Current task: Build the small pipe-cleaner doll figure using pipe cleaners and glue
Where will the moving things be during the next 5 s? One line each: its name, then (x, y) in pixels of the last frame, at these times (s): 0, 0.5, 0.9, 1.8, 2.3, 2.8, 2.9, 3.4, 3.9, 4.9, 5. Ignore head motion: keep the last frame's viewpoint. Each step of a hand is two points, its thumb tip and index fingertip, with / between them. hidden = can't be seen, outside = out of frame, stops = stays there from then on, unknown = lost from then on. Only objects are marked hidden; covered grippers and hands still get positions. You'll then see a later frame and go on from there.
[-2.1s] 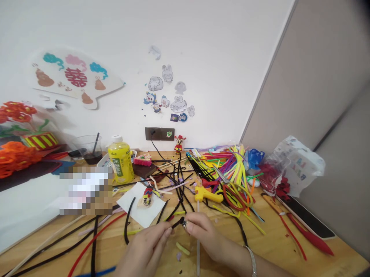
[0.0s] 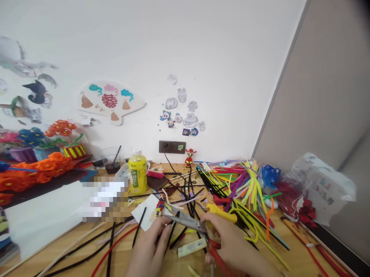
red-handled scissors: (202, 229) (202, 231) (202, 230) (198, 239) (227, 200) (247, 209) stops
small multicolored pipe-cleaner doll: (160, 207) (160, 207) (160, 207) (160, 207) (160, 207) (160, 207) (160, 207) (162, 209) (177, 219) (192, 244) (193, 246)
black pipe cleaner: (172, 227) (170, 228) (173, 229) (170, 235) (168, 239) (168, 239) (168, 239) (168, 239) hidden hidden hidden
tiny black pipe-cleaner snippet: hidden hidden hidden hidden hidden (180, 236) (184, 238) (192, 233) (200, 229) hidden hidden
left hand: (171, 227)/(174, 228) (175, 230)/(178, 231) (175, 232)/(176, 240) (170, 227)/(170, 236) (172, 222)/(169, 230) (183, 234)/(178, 234) (186, 238)/(180, 237) (171, 221)/(171, 213) (183, 230)/(178, 207) (196, 261)/(196, 229) (196, 265)/(197, 230)
right hand: (208, 263)/(202, 227) (204, 264)/(200, 228) (203, 253)/(200, 229) (203, 245)/(197, 229) (233, 207)/(228, 194) (202, 223)/(202, 225) (189, 242)/(189, 240) (194, 240)/(191, 244) (202, 228)/(199, 231) (204, 245)/(197, 247) (206, 248)/(198, 250)

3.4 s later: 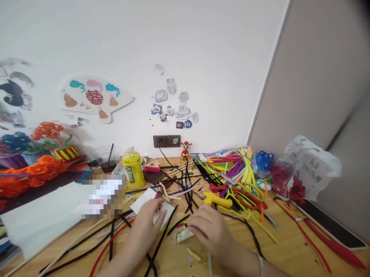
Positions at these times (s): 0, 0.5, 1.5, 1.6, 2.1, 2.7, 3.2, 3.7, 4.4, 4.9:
small multicolored pipe-cleaner doll: (159, 202) (174, 209) (188, 230) (188, 232) (185, 230) (182, 227) (182, 224) (181, 225) (183, 230) (174, 220)
tiny black pipe-cleaner snippet: (188, 221) (195, 216) hidden hidden hidden hidden hidden hidden hidden hidden
left hand: (168, 211)/(168, 205) (179, 218)/(174, 198) (190, 245)/(191, 216) (190, 248)/(192, 217) (189, 240)/(192, 228) (185, 235)/(187, 218) (185, 236)/(185, 206) (181, 234)/(185, 210) (181, 238)/(189, 222) (171, 234)/(174, 212)
right hand: (190, 226)/(187, 230) (197, 215)/(195, 218) (198, 230)/(191, 232) (200, 232)/(192, 234) (198, 233)/(190, 231) (194, 224)/(188, 222) (191, 226)/(188, 217) (189, 227)/(188, 221) (190, 225)/(191, 225) (204, 221)/(200, 220)

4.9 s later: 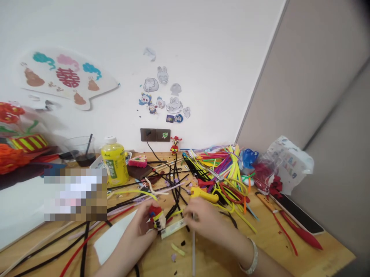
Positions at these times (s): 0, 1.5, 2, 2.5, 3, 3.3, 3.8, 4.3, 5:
small multicolored pipe-cleaner doll: (158, 218) (173, 226) (157, 210) (149, 203) (158, 213) (159, 214) (158, 214) stops
yellow hot glue gun: (203, 195) (197, 193) (206, 182) (201, 191) (196, 203) (194, 204) (195, 205) (198, 198) (205, 202)
folded red pipe cleaner: (206, 184) (178, 206) (164, 193) (119, 193) stops
left hand: (155, 232)/(159, 209) (173, 235)/(177, 213) (156, 215)/(160, 199) (149, 207)/(151, 193) (157, 217)/(161, 200) stops
right hand: (190, 217)/(186, 215) (199, 194)/(196, 203) (209, 181)/(201, 192) (203, 191)/(198, 200) (198, 203)/(197, 210) (197, 205)/(197, 211) (197, 207)/(192, 208) (194, 203)/(199, 203) (183, 244)/(183, 247)

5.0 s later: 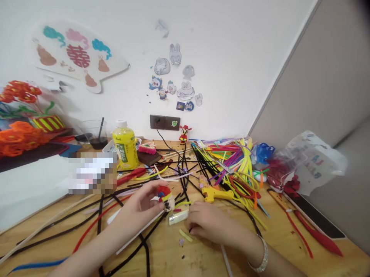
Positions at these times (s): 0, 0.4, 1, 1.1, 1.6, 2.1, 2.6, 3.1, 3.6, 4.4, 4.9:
small multicolored pipe-cleaner doll: (166, 199) (169, 202) (177, 220) (177, 220) (178, 223) (178, 224) (178, 224) (179, 225) (178, 226) (176, 209) (176, 209)
tiny black pipe-cleaner snippet: (190, 230) (189, 209) hidden hidden hidden hidden hidden hidden hidden hidden hidden
left hand: (167, 203)/(168, 186) (167, 207)/(171, 190) (178, 227)/(183, 208) (179, 229)/(184, 209) (178, 232)/(185, 212) (179, 234)/(186, 213) (181, 233)/(186, 212) (179, 235)/(186, 214) (179, 236)/(186, 214) (175, 216)/(177, 196) (175, 210)/(178, 199)
right hand: (190, 230)/(190, 233) (192, 210)/(187, 212) (184, 215)/(184, 217) (184, 215)/(183, 218) (183, 218)/(183, 222) (183, 222)/(184, 228) (184, 223)/(186, 227) (184, 223)/(185, 227) (185, 224)/(185, 229) (182, 219)/(180, 206) (184, 211)/(183, 207)

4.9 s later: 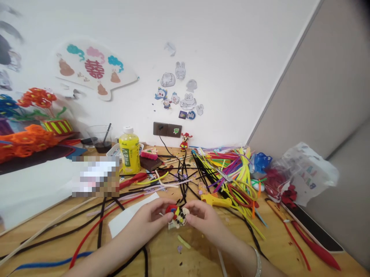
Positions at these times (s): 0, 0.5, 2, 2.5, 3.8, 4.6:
small multicolored pipe-cleaner doll: (177, 213) (175, 213) (162, 202) stops
black pipe cleaner: hidden hidden (170, 216) (170, 216) (183, 215) (185, 214)
left hand: (176, 214)/(178, 205) (177, 221)/(180, 212) (160, 204)/(160, 205) (156, 220)/(159, 223) (176, 222)/(182, 218) (177, 223)/(185, 216)
right hand: (184, 216)/(183, 212) (192, 204)/(187, 204) (193, 212)/(192, 215) (193, 212)/(191, 213) (188, 214)/(186, 218) (186, 217)/(185, 225)

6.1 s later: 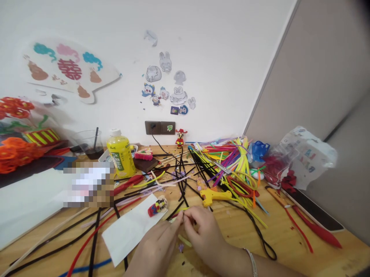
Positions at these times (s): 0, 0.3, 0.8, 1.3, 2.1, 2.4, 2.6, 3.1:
black pipe cleaner: (182, 217) (183, 217) (182, 216) (182, 215) (174, 210) (175, 209) (174, 209) (169, 205)
left hand: (176, 234)/(187, 217) (179, 234)/(189, 216) (179, 231)/(188, 224) (181, 231)/(190, 215) (169, 217)/(174, 214) (170, 216)/(173, 216) (171, 217)/(172, 217) (167, 213)/(167, 213)
right hand: (186, 217)/(184, 227) (185, 216)/(186, 229) (184, 216)/(180, 225) (184, 215)/(180, 226) (201, 191)/(197, 191) (228, 177)/(227, 177) (232, 177)/(231, 179) (185, 231)/(180, 217)

